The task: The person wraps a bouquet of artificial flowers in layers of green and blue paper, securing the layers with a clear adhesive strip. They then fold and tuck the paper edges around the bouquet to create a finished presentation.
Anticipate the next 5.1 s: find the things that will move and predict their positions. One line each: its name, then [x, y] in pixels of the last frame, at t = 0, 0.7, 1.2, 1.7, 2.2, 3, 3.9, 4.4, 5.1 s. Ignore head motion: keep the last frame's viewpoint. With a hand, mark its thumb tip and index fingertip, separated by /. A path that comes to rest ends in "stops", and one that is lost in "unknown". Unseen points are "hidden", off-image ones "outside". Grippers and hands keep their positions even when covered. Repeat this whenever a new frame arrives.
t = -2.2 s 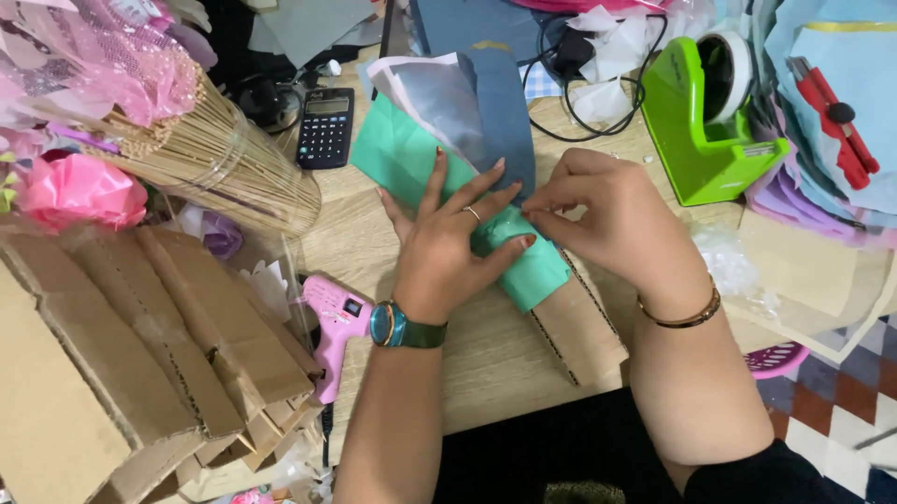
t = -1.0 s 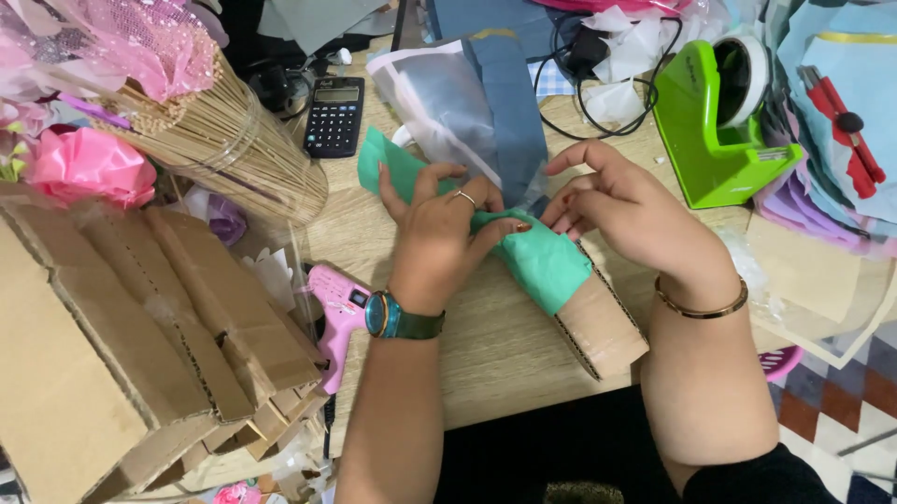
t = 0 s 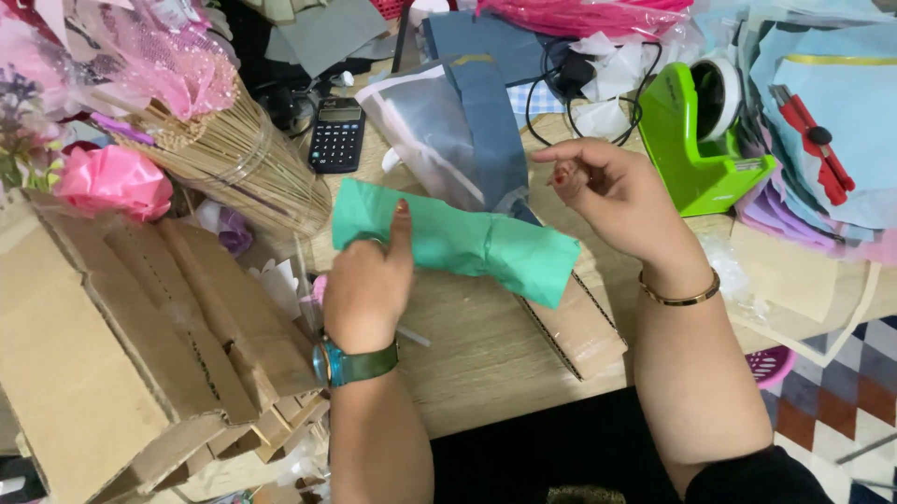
green paper sheet: [455, 241] [455, 206] [441, 169] [435, 150] [439, 189] [415, 146] [458, 133] [430, 132] [486, 103]
clear tape strip: [519, 185] hidden hidden hidden [531, 176] [571, 138] [665, 273] hidden hidden
left hand: [396, 203]/[406, 273] [453, 207]/[418, 230] [467, 192]/[405, 192] [498, 204]/[476, 192] [425, 209]/[412, 209] [415, 186]/[373, 175] [503, 205]/[459, 167] [464, 186]/[474, 184] [494, 210]/[483, 195]
right hand: [554, 181]/[541, 158] [521, 236]/[502, 208] [516, 236]/[513, 193] [507, 233]/[511, 228] [557, 151]/[559, 159] [603, 118]/[600, 128] [684, 290]/[665, 287] [471, 306]/[464, 151] [544, 165]/[560, 123]

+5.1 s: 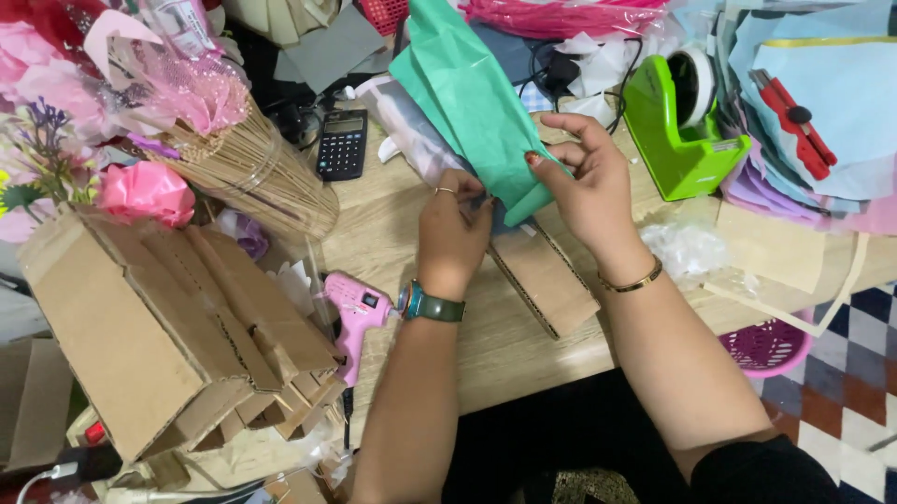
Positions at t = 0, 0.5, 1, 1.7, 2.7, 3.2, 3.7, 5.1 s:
green paper sheet: [474, 105] [504, 92] [637, 61] [459, 149] [440, 124] [526, 76] [519, 109] [528, 114]
blue paper with translucent layer: [418, 137] [438, 128] [438, 123] stops
clear tape strip: hidden hidden hidden hidden hidden [456, 194] [496, 192] [727, 271]
left hand: [490, 203]/[479, 190] [489, 201]/[487, 186] [474, 204]/[478, 191] [492, 194]/[462, 169] [500, 203]/[474, 169] [432, 176]/[417, 170] [491, 188]/[468, 177] [684, 272]/[674, 270]
right hand: [532, 158]/[543, 117] [568, 133]/[582, 104] [699, 96]/[713, 77] [571, 134]/[552, 119] [523, 178]/[515, 180] [626, 110]/[614, 107] [547, 159]/[543, 139] [752, 292]/[744, 294]

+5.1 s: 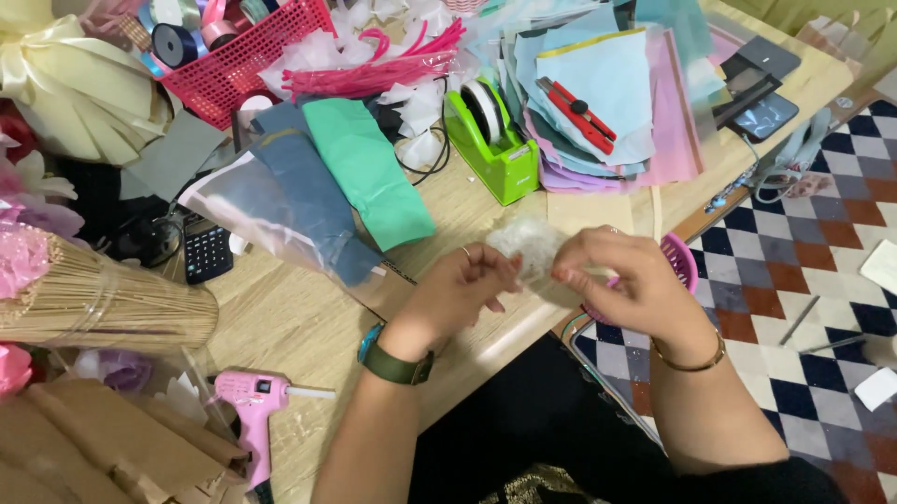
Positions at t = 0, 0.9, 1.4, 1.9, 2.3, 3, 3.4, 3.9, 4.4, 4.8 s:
green paper sheet: [367, 171] [367, 171] [367, 171] [367, 171] [387, 154] [381, 202] [444, 231] [500, 174] [606, 44] [605, 75]
red utility knife: [576, 113] [576, 113] [576, 113] [576, 113] [576, 113] [576, 113] [576, 113] [576, 113] [594, 134] [608, 150]
clear tape strip: [540, 263] [537, 229] hidden hidden hidden hidden hidden hidden hidden hidden
left hand: [514, 272]/[510, 272] [546, 244]/[523, 222] [559, 262]/[519, 224] [363, 239]/[346, 219] [386, 251]/[355, 233] [352, 244]/[352, 239] [385, 248]/[379, 219] [440, 209]/[410, 153] [548, 73]/[553, 16] [548, 106]/[549, 65]
right hand: [556, 276]/[550, 281] [544, 224]/[550, 236] [560, 231]/[554, 222] [394, 239]/[422, 186] [410, 192]/[418, 164] [451, 202]/[443, 213] [521, 218]/[526, 153] [569, 182]/[573, 111] [632, 153]/[616, 137] [622, 152]/[619, 117]

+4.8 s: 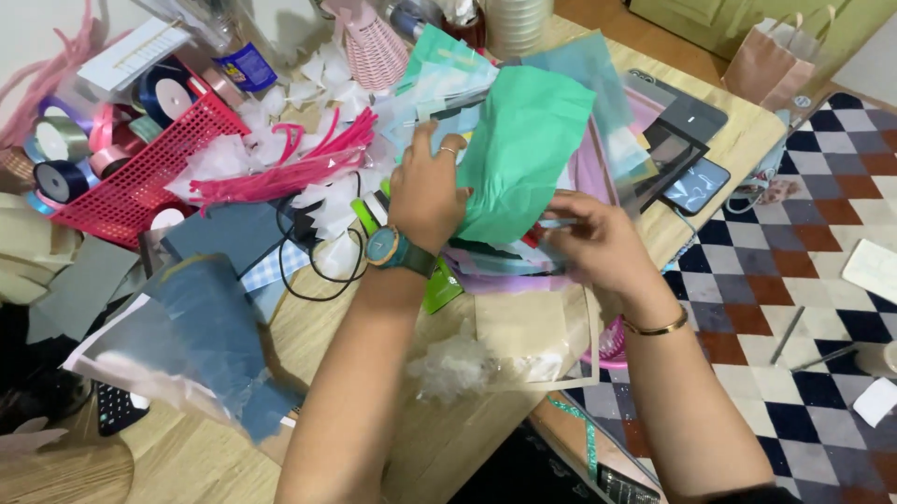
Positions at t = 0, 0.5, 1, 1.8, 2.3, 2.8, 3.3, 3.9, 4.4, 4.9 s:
green paper sheet: [521, 151] [513, 173] [511, 158] stops
blue paper with translucent layer: [189, 339] [189, 339] [189, 339] [185, 330] [190, 332] [186, 338] [195, 319] [194, 320] [205, 311] [196, 321]
flower bouquet with cardboard handle: [276, 441] [276, 441] [276, 441] [295, 452] [292, 461] [295, 467] [300, 466] [249, 480] stops
red utility knife: [533, 235] [568, 194] [499, 187] stops
left hand: [465, 191]/[459, 150] [486, 227]/[472, 194] [495, 260]/[458, 210] [251, 404]/[212, 406] [210, 398]/[220, 414] [251, 410]/[226, 397] [239, 392]/[238, 382] [161, 409]/[163, 394] [162, 406]/[140, 401] [136, 411]/[125, 408]
right hand: [542, 244]/[535, 206] [555, 204]/[558, 199] [524, 228]/[524, 201] [255, 366]/[263, 349] [269, 417]/[264, 359] [253, 408]/[230, 388] [262, 365]/[253, 370] [256, 374]/[250, 331] [244, 420]/[243, 346] [263, 369]/[247, 342]

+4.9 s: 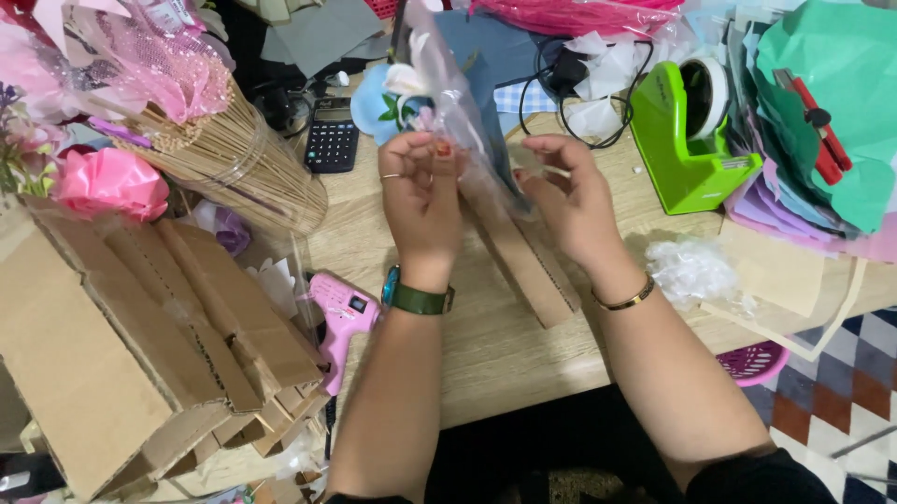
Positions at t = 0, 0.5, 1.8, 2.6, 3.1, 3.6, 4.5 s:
blue paper with translucent layer: [462, 105] [416, 114] [422, 125] [422, 125] [422, 125] [429, 126] [489, 90]
flower bouquet with cardboard handle: [507, 245] [507, 245] [507, 245] [507, 245] [507, 245] [499, 269] [492, 230]
clear tape strip: hidden [529, 148] [746, 245] [711, 252] hidden hidden hidden
left hand: [439, 144]/[424, 137] [505, 168]/[508, 160] [727, 309]/[725, 305] [701, 304]/[711, 277] [717, 332]/[688, 267] [451, 197]/[424, 170] [490, 194]/[432, 178]
right hand: [521, 178]/[524, 143] [572, 152]/[554, 140] [763, 239]/[755, 258] [726, 266]/[724, 260] [797, 255]/[812, 245] [469, 228]/[497, 168] [546, 152]/[539, 172]

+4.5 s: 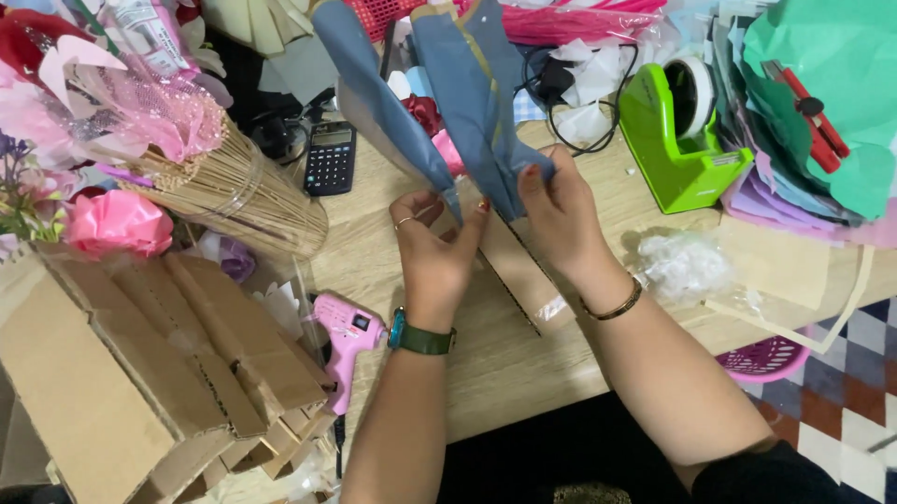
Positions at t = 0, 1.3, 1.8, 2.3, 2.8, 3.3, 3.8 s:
blue paper with translucent layer: [476, 105] [471, 74] [457, 165] [443, 177] [515, 217] [603, 127] [604, 168]
flower bouquet with cardboard handle: [491, 241] [458, 278] [484, 311] stops
clear tape strip: hidden hidden hidden hidden [580, 269] [750, 214] [749, 160]
left hand: [483, 206]/[426, 194] [454, 204]/[419, 190] [461, 208]/[478, 193] [462, 203]/[473, 191] [466, 208]/[482, 210] [627, 79]/[618, 77] [624, 125]/[622, 128]
right hand: [535, 162]/[530, 182] [544, 148]/[544, 165] [567, 159]/[509, 157] [496, 221]/[492, 202] [596, 287]/[590, 269] [768, 224]/[756, 218] [768, 186]/[750, 184]

